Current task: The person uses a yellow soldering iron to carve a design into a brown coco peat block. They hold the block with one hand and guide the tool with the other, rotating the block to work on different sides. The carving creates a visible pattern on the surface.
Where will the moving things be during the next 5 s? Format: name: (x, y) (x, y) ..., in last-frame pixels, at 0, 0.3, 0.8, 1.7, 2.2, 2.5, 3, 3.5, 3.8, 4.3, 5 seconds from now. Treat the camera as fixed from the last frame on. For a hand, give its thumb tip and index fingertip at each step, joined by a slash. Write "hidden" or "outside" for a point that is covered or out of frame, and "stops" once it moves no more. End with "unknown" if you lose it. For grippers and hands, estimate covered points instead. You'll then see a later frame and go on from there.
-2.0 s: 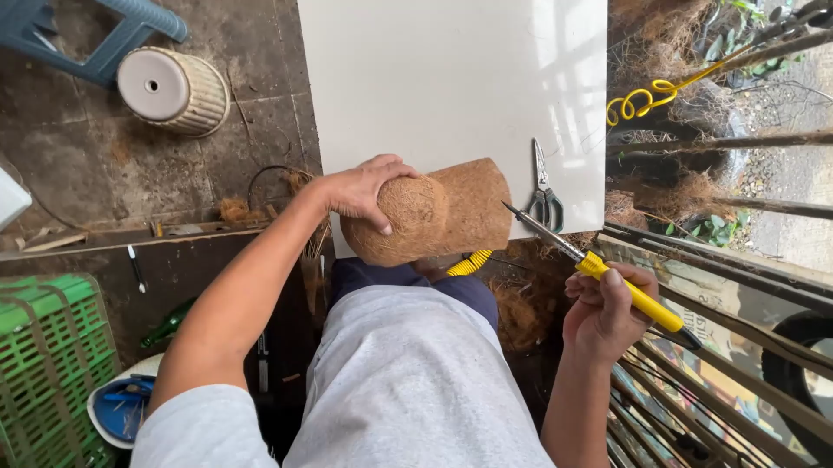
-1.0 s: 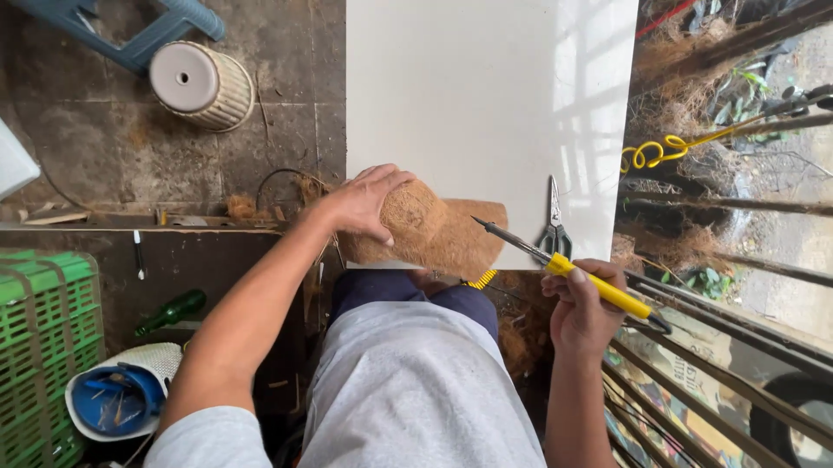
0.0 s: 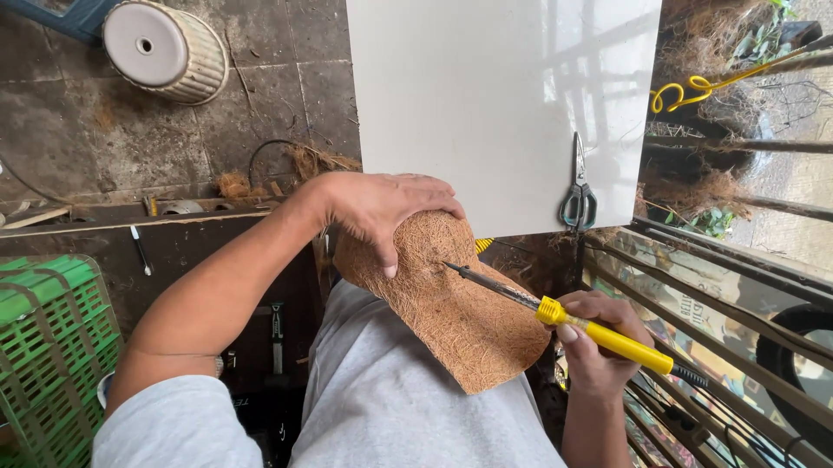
yellow soldering iron: (568, 320) (563, 320) (561, 318) (562, 293) (563, 281) (565, 275) stops
left hand: (386, 279)/(461, 218) (383, 283)/(461, 222) (388, 295)/(460, 223) (394, 296)/(467, 232) (394, 296)/(467, 231) (394, 290)/(466, 225) (396, 288)/(468, 222) (400, 292)/(472, 226) stops
right hand: (561, 324)/(574, 313) (557, 326)/(569, 313) (561, 324)/(571, 310) (561, 299)/(566, 285) (564, 288)/(569, 273) stops

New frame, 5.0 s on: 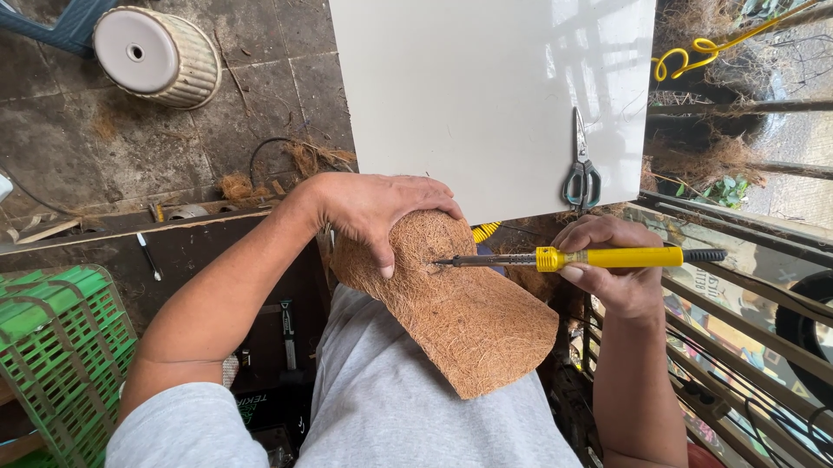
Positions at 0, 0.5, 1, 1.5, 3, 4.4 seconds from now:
brown coco fiber piece: (442, 300) (443, 298) (442, 297) (442, 297) (447, 289) (450, 277)
left hand: (397, 287)/(465, 214) (392, 286)/(462, 213) (395, 285)/(463, 212) (395, 286)/(461, 213) (395, 282)/(458, 207) (394, 285)/(448, 198)

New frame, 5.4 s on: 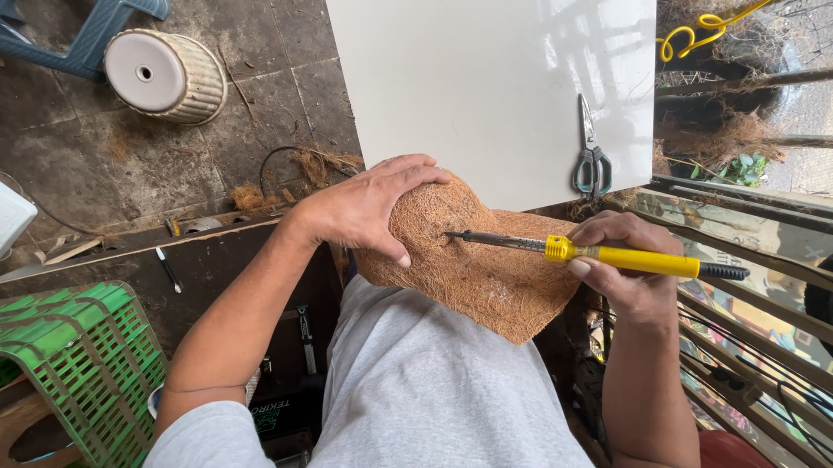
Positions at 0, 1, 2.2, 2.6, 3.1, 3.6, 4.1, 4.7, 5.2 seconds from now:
brown coco fiber piece: (466, 255) (470, 246) (508, 182) (471, 100) (476, 120) (490, 146) stops
yellow soldering iron: (582, 252) (580, 251) (612, 272) (579, 237) (561, 233) (563, 243) (559, 242) stops
left hand: (401, 271)/(450, 182) (404, 266)/(447, 172) (461, 258)/(433, 161) (473, 180)/(412, 111) (467, 199)/(420, 137) (459, 219)/(436, 139) (454, 220)/(436, 137) stops
right hand: (570, 260)/(580, 246) (570, 257)/(580, 243) (602, 277)/(622, 267) (570, 241)/(590, 228) (547, 230)/(564, 220) (555, 243)/(572, 230) (550, 242)/(569, 231) stops

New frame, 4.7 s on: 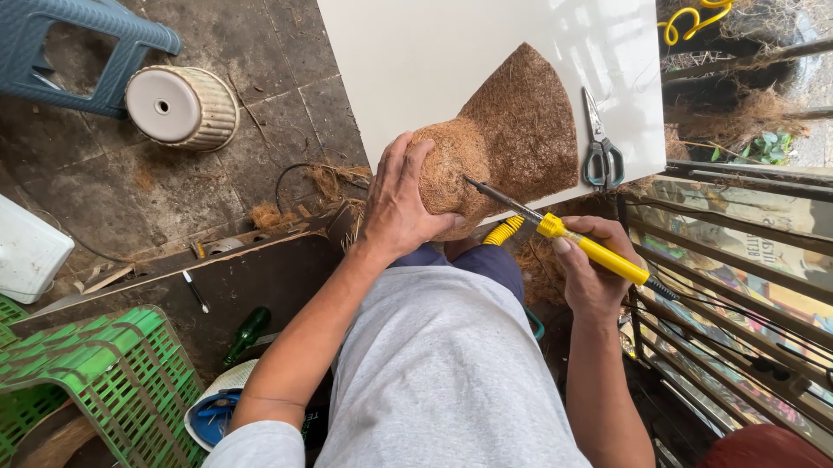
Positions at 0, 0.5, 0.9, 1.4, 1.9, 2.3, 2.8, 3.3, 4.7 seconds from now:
brown coco fiber piece: (488, 144) (488, 144) (489, 145) (486, 147) (482, 147) (455, 120) (451, 126) (456, 140) (516, 65)
yellow soldering iron: (566, 235) (565, 234) (565, 236) (561, 238) (559, 239) (585, 228) (540, 146) (543, 141) (682, 190)
left hand: (459, 220)/(433, 140) (459, 221)/(434, 142) (458, 220)/(434, 142) (456, 220)/(432, 143) (452, 220)/(428, 145) (456, 198)/(399, 135) (463, 200)/(406, 136) (437, 218)/(417, 146) (542, 160)/(483, 82)
right hand: (560, 236)/(577, 223) (558, 235)/(577, 221) (559, 236)/(577, 222) (550, 242)/(569, 227) (550, 241)/(567, 229) (591, 237)/(598, 221) (563, 154)/(555, 141) (561, 145)/(557, 133) (680, 196)/(693, 177)

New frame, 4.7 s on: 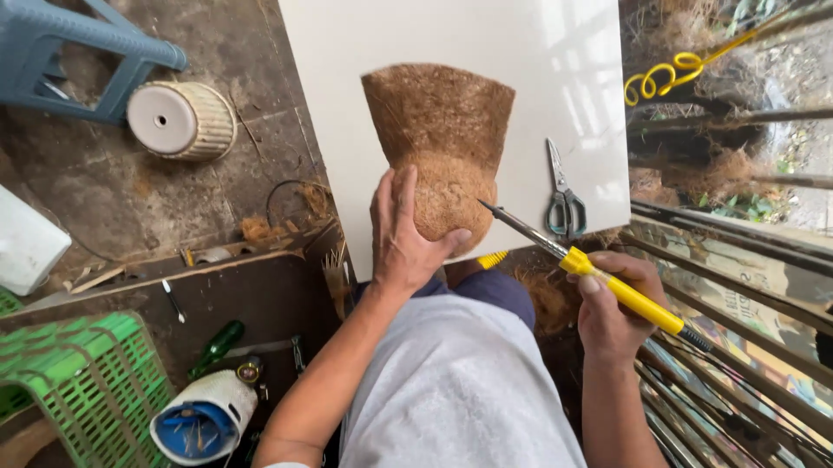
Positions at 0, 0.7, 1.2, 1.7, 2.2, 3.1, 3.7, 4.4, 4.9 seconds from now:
brown coco fiber piece: (440, 153) (505, 114) (503, 117) (506, 124) (507, 128) (512, 131) stops
yellow soldering iron: (592, 272) (644, 232) (640, 233) (640, 237) (635, 242) (638, 240) stops
left hand: (470, 237)/(411, 168) (546, 209)/(478, 146) (540, 212)/(473, 149) (538, 218)/(476, 155) (538, 222)/(476, 159) (529, 227)/(478, 161) (523, 230)/(478, 160) stops
right hand: (589, 278)/(603, 258) (640, 236)/(656, 223) (637, 238)/(652, 227) (638, 244)/(653, 230) (630, 242)/(645, 232) (634, 241)/(645, 232) stops

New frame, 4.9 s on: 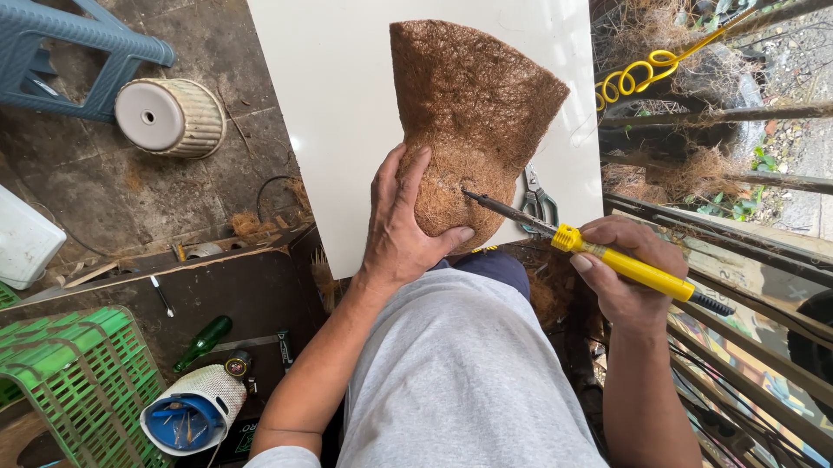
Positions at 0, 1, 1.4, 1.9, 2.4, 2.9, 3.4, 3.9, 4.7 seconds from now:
brown coco fiber piece: (466, 130) (469, 135) (469, 136) (472, 136) (474, 136) (476, 143) (477, 145) (477, 146) (484, 198)
yellow soldering iron: (584, 247) (584, 246) (584, 245) (587, 244) (589, 244) (589, 247) (589, 248) (590, 249) (585, 195)
left hand: (471, 231)/(423, 154) (468, 235)/(424, 156) (467, 236)/(423, 156) (468, 235)/(426, 155) (468, 236)/(428, 156) (466, 240)/(429, 158) (466, 242)/(428, 160) (465, 242)/(430, 162) (442, 252)/(447, 178)
right hand: (578, 248)/(592, 243) (577, 249)/(591, 244) (578, 248)/(592, 242) (577, 248)/(592, 243) (579, 249)/(593, 242) (578, 250)/(594, 243) (578, 252)/(591, 245) (581, 252)/(593, 245) (603, 199)/(600, 189)

